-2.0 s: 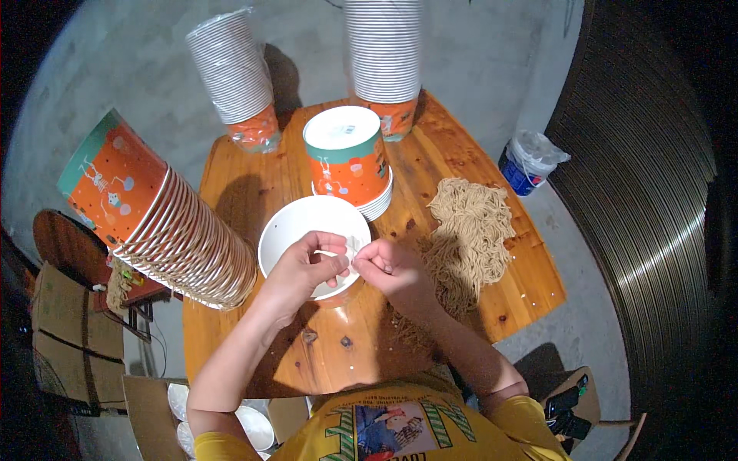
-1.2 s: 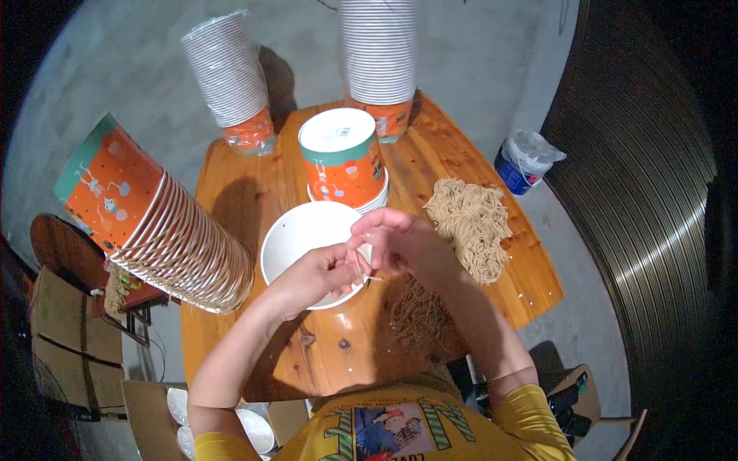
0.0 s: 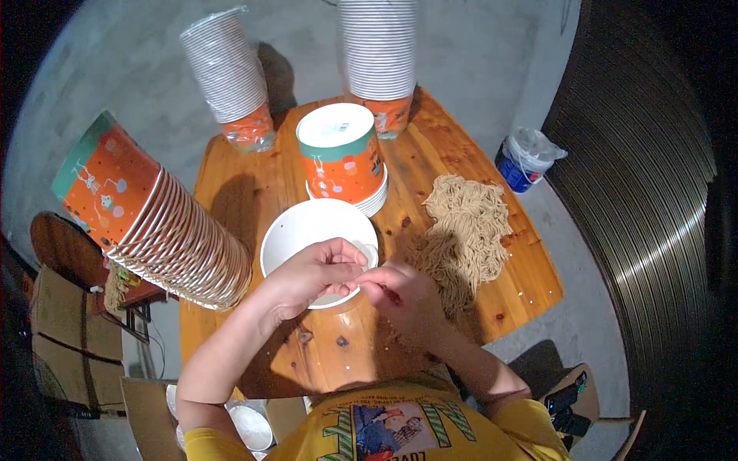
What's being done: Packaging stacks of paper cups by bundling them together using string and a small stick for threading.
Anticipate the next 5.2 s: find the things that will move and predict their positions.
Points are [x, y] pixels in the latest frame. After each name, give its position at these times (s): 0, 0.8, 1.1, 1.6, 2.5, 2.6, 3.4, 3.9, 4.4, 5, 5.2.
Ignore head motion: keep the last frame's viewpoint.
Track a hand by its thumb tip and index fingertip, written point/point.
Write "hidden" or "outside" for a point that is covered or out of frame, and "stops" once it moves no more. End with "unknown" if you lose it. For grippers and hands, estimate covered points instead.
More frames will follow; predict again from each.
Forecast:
piece of tan string: [356, 281] [371, 267] stops
left hand: [361, 269]/[361, 266] [353, 271]/[356, 251] [355, 276]/[360, 257] [353, 271]/[347, 268] [358, 271]/[352, 255] [358, 269]/[350, 253] [359, 266]/[349, 249] [359, 267]/[348, 249] [361, 270]/[351, 251] [364, 268]/[353, 250] [367, 275]/[360, 254]
right hand: [366, 288]/[364, 282] [366, 273]/[371, 265] [366, 273]/[372, 271] [366, 274]/[373, 272] [366, 270]/[371, 271] [369, 271]/[371, 269] [376, 273]/[376, 266] stops

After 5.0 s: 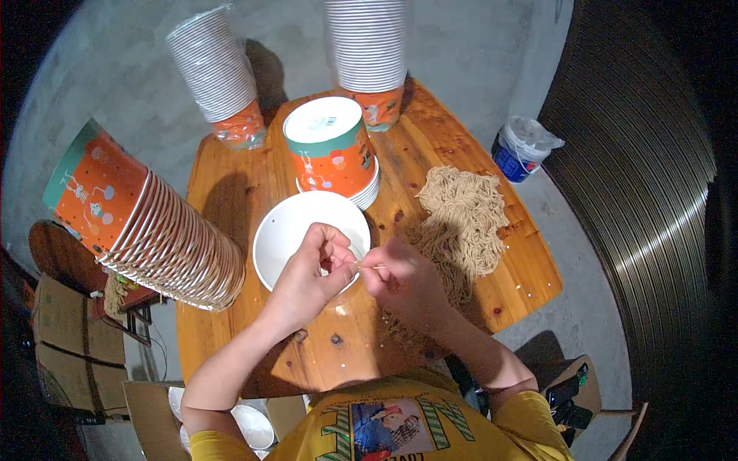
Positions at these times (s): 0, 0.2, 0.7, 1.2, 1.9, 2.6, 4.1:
orange and green paper cup: [311, 237] [311, 238] [314, 236] [312, 239] [314, 244] [323, 232] [286, 273]
piece of tan string: [362, 266] [358, 266] [363, 274] [356, 285] [357, 302] [346, 316] [336, 242]
left hand: [354, 265]/[343, 247] [358, 272]/[349, 251] [349, 270]/[348, 267] [345, 269]/[342, 264] [337, 316]/[340, 310] [335, 285]/[351, 283] [253, 262]/[246, 272]
right hand: [367, 270]/[368, 264] [367, 267]/[366, 266] [373, 278]/[372, 282] [361, 297]/[366, 303] [363, 335]/[362, 331] [360, 353]/[356, 345] [407, 223]/[403, 240]

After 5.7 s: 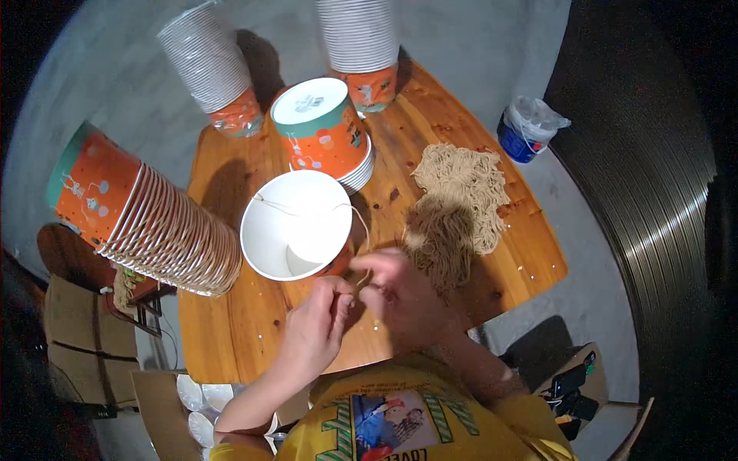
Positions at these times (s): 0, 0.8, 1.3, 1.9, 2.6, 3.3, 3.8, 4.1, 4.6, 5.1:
orange and green paper cup: [297, 227] [298, 226] [298, 227] [296, 224] [299, 220] [301, 218] [311, 219] stops
piece of tan string: [354, 211] [354, 208] [352, 207] [350, 207] [332, 226] [348, 232] [349, 210] [357, 209] [360, 207] [365, 230]
left hand: [346, 298]/[341, 289] [319, 274]/[317, 258] [320, 271]/[320, 254] [330, 251]/[324, 254] [338, 250]/[343, 226] [347, 229]/[344, 233] [361, 241]/[366, 245] [362, 236]/[364, 241] [364, 238]/[366, 242] [360, 239]/[364, 236]
right hand: [371, 278]/[372, 251] [355, 263]/[363, 264] unknown

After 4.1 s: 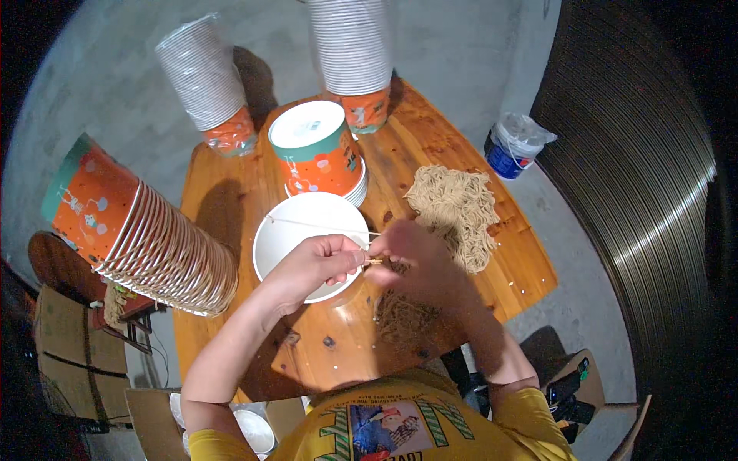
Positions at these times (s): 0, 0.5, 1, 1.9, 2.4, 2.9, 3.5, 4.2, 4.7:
piece of tan string: [355, 232] [359, 230] [364, 252] [364, 258] stops
left hand: [361, 259]/[362, 263] [363, 260]/[364, 264] [359, 261]/[363, 259] [355, 267]/[355, 246] [356, 267]/[349, 262] [357, 266]/[349, 260] [360, 264]/[351, 247] stops
right hand: [379, 259]/[379, 251] [388, 262]/[394, 257] [360, 281]/[364, 275] [367, 266]/[371, 262] [368, 267]/[373, 264] [368, 269]/[375, 265] [379, 266]/[380, 259] stops

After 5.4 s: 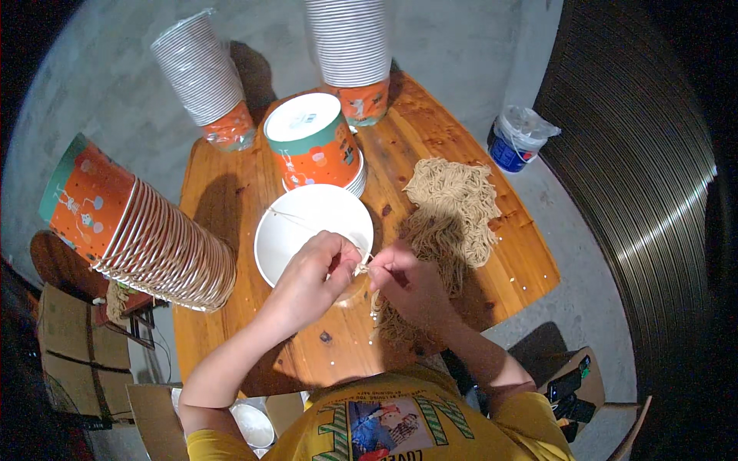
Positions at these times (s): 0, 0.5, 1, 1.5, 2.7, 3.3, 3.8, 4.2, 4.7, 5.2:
orange and green paper cup: [312, 233] [312, 234] [311, 234] [312, 232] [316, 239] [324, 233] [328, 229] [339, 225] [348, 227] [353, 218]
piece of tan string: [364, 263] [364, 267] [357, 269] [356, 279] [347, 264] [346, 265] [341, 267] [344, 266] [356, 260] [349, 251]
left hand: [351, 266]/[348, 260] [353, 265]/[346, 262] [348, 268]/[346, 262] [338, 268]/[340, 260] [347, 304]/[356, 298] [350, 303]/[353, 301] [337, 288]/[342, 289] [335, 285]/[343, 286] [334, 283]/[338, 280] [315, 282]/[306, 241]
right hand: [373, 272]/[375, 276] [372, 283]/[374, 277] [361, 287]/[362, 286] [361, 293]/[369, 290] [361, 320]/[364, 311] [360, 324]/[362, 316] [359, 339]/[352, 330] [358, 342]/[345, 335] [360, 338]/[348, 331] [404, 244]/[404, 233]

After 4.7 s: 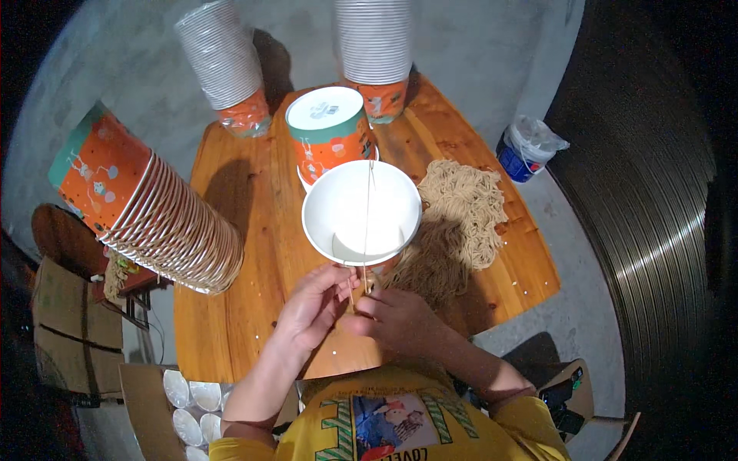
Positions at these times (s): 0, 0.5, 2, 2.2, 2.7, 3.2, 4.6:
orange and green paper cup: [361, 218] [369, 210] [88, 148] [97, 153] [105, 164] [98, 172] [97, 167]
piece of tan string: [367, 251] [360, 242] [103, 195] [110, 201] [120, 210] hidden hidden
orange and green paper cup: [330, 131] [330, 131] [330, 131] [330, 131] [330, 131] [330, 131] [322, 97]
left hand: [344, 272]/[348, 270] [324, 271]/[317, 230] [44, 145]/[37, 131] [49, 152]/[46, 133] [59, 164]/[53, 141] [49, 190]/[37, 175] [285, 160]/[288, 142]
right hand: [366, 329]/[354, 320] [415, 238]/[415, 228] [110, 153]/[103, 136] [119, 164]/[111, 149] [129, 172]/[121, 160] [158, 167]/[142, 152] [390, 117]/[401, 99]

